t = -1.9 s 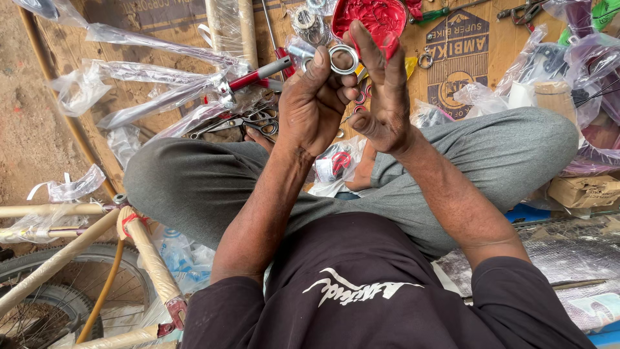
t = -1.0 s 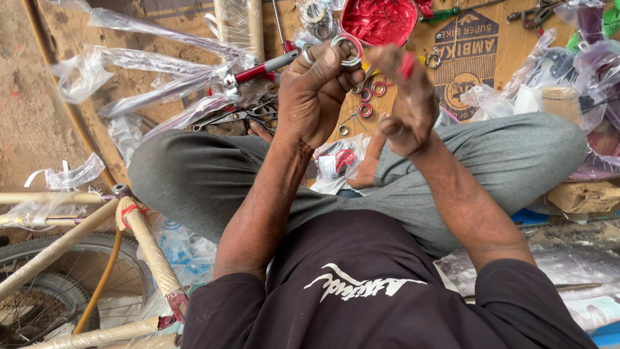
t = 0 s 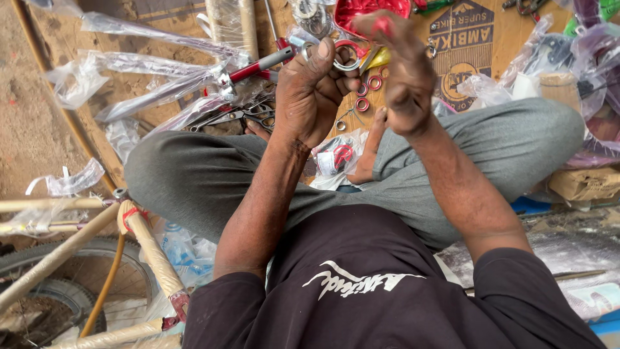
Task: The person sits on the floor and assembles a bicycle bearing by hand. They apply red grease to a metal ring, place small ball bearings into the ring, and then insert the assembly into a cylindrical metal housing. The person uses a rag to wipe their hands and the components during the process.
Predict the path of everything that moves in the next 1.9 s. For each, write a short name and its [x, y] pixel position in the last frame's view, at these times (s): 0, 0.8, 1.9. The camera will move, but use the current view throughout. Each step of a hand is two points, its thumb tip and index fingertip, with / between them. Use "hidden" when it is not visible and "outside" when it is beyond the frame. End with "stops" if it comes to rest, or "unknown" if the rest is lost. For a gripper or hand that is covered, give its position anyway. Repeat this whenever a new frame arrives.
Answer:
left hand: [317, 47]/[336, 55] [322, 50]/[339, 52] [329, 51]/[354, 56]
right hand: [392, 99]/[387, 26] [387, 98]/[406, 8] [379, 109]/[395, 29]

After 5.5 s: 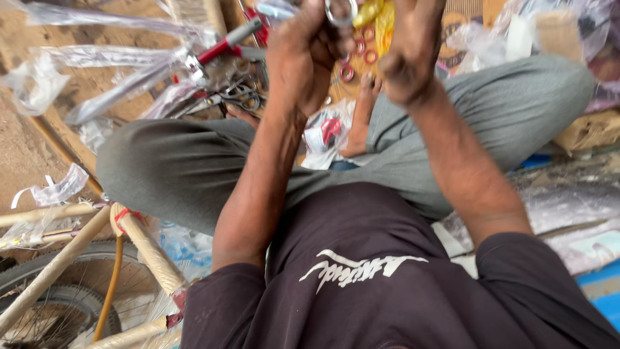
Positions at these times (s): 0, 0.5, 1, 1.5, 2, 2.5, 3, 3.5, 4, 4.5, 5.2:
silver bearing ring: [340, 11] [333, 17] [325, 8] [313, 3] [321, 12] [319, 14] [324, 17] [325, 32] [335, 43] [331, 39] [317, 19]
left hand: [313, 4]/[333, 13] [301, 10]/[332, 17] [298, 7]/[323, 12] [300, 11]/[314, 6] [288, 3]/[318, 11] [293, 14]/[314, 14] [291, 9]/[324, 15] [291, 6]/[320, 25] [316, 16]/[332, 40] [308, 8]/[329, 32] [283, 2]/[313, 14]
right hand: [382, 71]/outside [340, 98]/outside [397, 59]/outside [402, 73]/outside [343, 91]/[347, 4] [400, 41]/outside [373, 70]/outside [367, 83]/outside [367, 86]/outside [350, 98]/[348, 9] [429, 9]/[338, 5]

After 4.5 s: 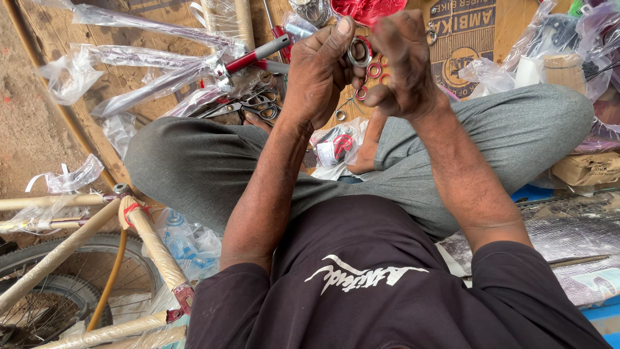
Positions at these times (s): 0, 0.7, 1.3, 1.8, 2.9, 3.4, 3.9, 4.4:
silver bearing ring: [358, 51] [348, 33] [345, 33] [352, 47] [354, 36] [350, 35] [347, 19] [348, 35]
left hand: [341, 22]/[357, 46] [320, 15]/[344, 28] [318, 15]/[344, 29] [328, 22]/[349, 37] [324, 23]/[354, 35] [323, 21]/[348, 32] [334, 30]/[342, 29] [321, 20]/[347, 31]
right hand: [370, 106]/[379, 25] [450, 34]/[369, 21] [452, 48]/[374, 33] [441, 50]/[373, 39] [408, 92]/[413, 10] [400, 100]/[390, 20] [395, 93]/[414, 14] [379, 103]/[381, 34]

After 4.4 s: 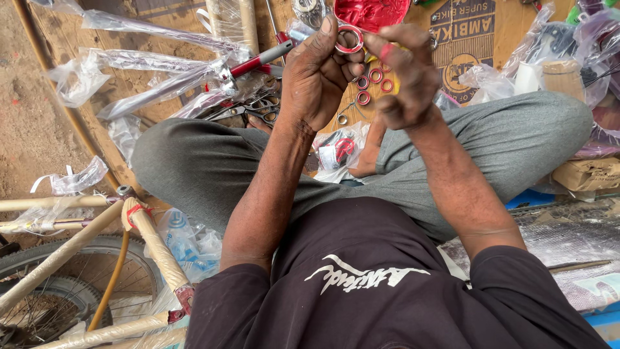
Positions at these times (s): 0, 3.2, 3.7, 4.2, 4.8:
plastic-wrapped bicycle fork with red and grey stem: [222, 76] hidden [216, 72] [251, 84] [270, 88]
right hand: [379, 104]/[380, 37] [365, 53]/[373, 36] [349, 49]/[361, 17] [342, 18]/[349, 1] [279, 10]/outside

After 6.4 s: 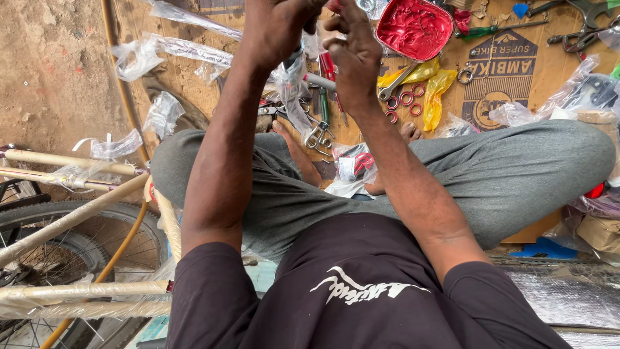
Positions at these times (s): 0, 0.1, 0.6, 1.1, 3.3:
left hand: outside/[312, 9] outside/[306, 14] outside/[304, 10] outside/[299, 9] unknown
right hand: [330, 47]/outside [336, 53]/outside [335, 71]/[315, 19] [342, 49]/[319, 23] [332, 54]/[315, 21]

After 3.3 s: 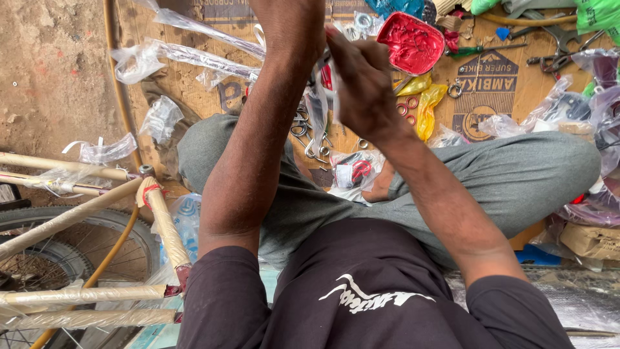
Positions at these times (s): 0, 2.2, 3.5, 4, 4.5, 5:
plastic-wrapped bicycle fork with red and grey stem: hidden [277, 34] [290, 33] [290, 37] [295, 36] [300, 37]
right hand: [343, 58]/[336, 25] [424, 83]/[420, 49] [392, 71]/[373, 48] [356, 71]/[348, 47] [408, 49]/[410, 28] [383, 76]/[395, 47]

